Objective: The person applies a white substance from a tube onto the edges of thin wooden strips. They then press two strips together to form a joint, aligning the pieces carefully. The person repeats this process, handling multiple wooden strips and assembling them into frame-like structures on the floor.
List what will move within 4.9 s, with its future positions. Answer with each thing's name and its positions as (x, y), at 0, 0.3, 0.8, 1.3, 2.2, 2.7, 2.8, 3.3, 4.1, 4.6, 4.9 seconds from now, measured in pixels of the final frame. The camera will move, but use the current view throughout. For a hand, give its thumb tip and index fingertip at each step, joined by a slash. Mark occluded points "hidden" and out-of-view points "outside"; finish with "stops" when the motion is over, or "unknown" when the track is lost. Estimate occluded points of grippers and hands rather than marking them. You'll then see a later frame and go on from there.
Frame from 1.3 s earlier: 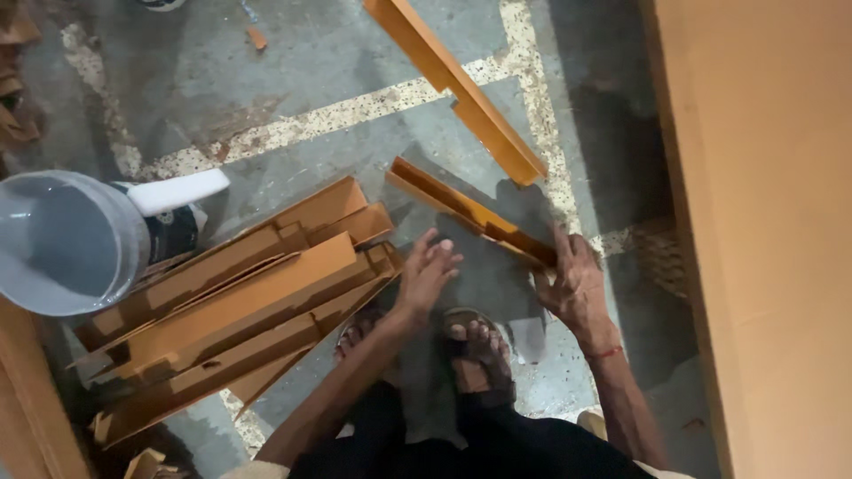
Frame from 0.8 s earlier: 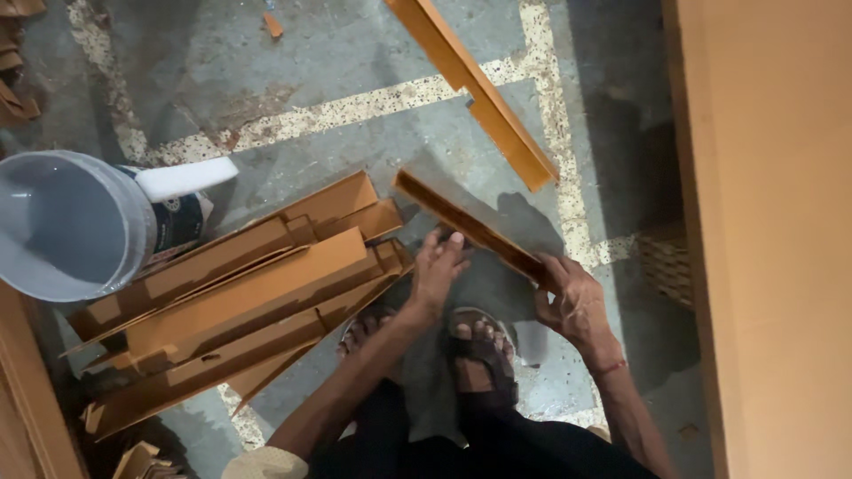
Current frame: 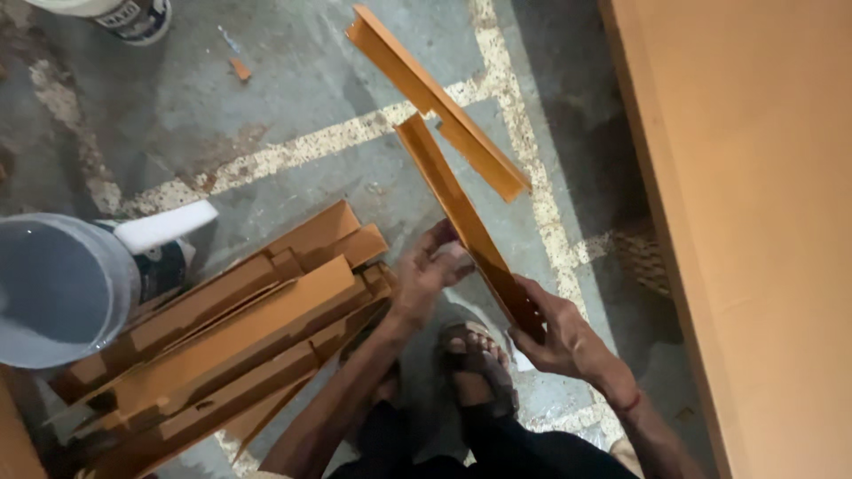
orange-brown folded angle strip: (469, 228) (467, 206) (458, 208) (445, 212) (475, 218) (464, 218) (462, 220) (460, 218) (474, 239) (468, 237) (469, 227)
left hand: (456, 253)/(457, 224) (472, 260)/(454, 207) (448, 246)/(454, 209) (441, 227)/(459, 212) (465, 255)/(461, 215) (454, 235)/(462, 228) (452, 233)/(462, 227) (451, 239)/(459, 224) (451, 253)/(455, 254) (444, 248)/(453, 242) (439, 237)/(455, 223)
right hand: (511, 332)/(506, 277) (492, 329)/(495, 260) (494, 283)/(477, 248) (500, 288)/(495, 232) (478, 266)/(477, 231) (477, 292)/(470, 232) (477, 290)/(470, 231) (477, 274)/(465, 229) (508, 279)/(494, 278) (509, 273)/(487, 270) (504, 263)/(467, 239)

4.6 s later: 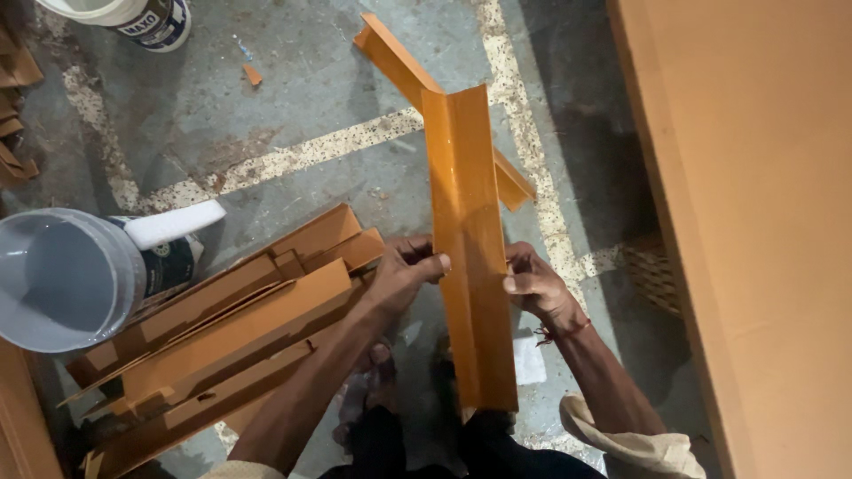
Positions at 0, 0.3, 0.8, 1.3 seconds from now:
orange-brown folded angle strip: (470, 249) (471, 239) (443, 160) (370, 30)
left hand: (446, 260)/(456, 254) (441, 249)/(459, 235) (431, 198)/(438, 183) (329, 11)/outside
right hand: (510, 286)/(489, 282) (504, 275)/(470, 251) (538, 248)/(522, 236) (583, 232)/(576, 207)

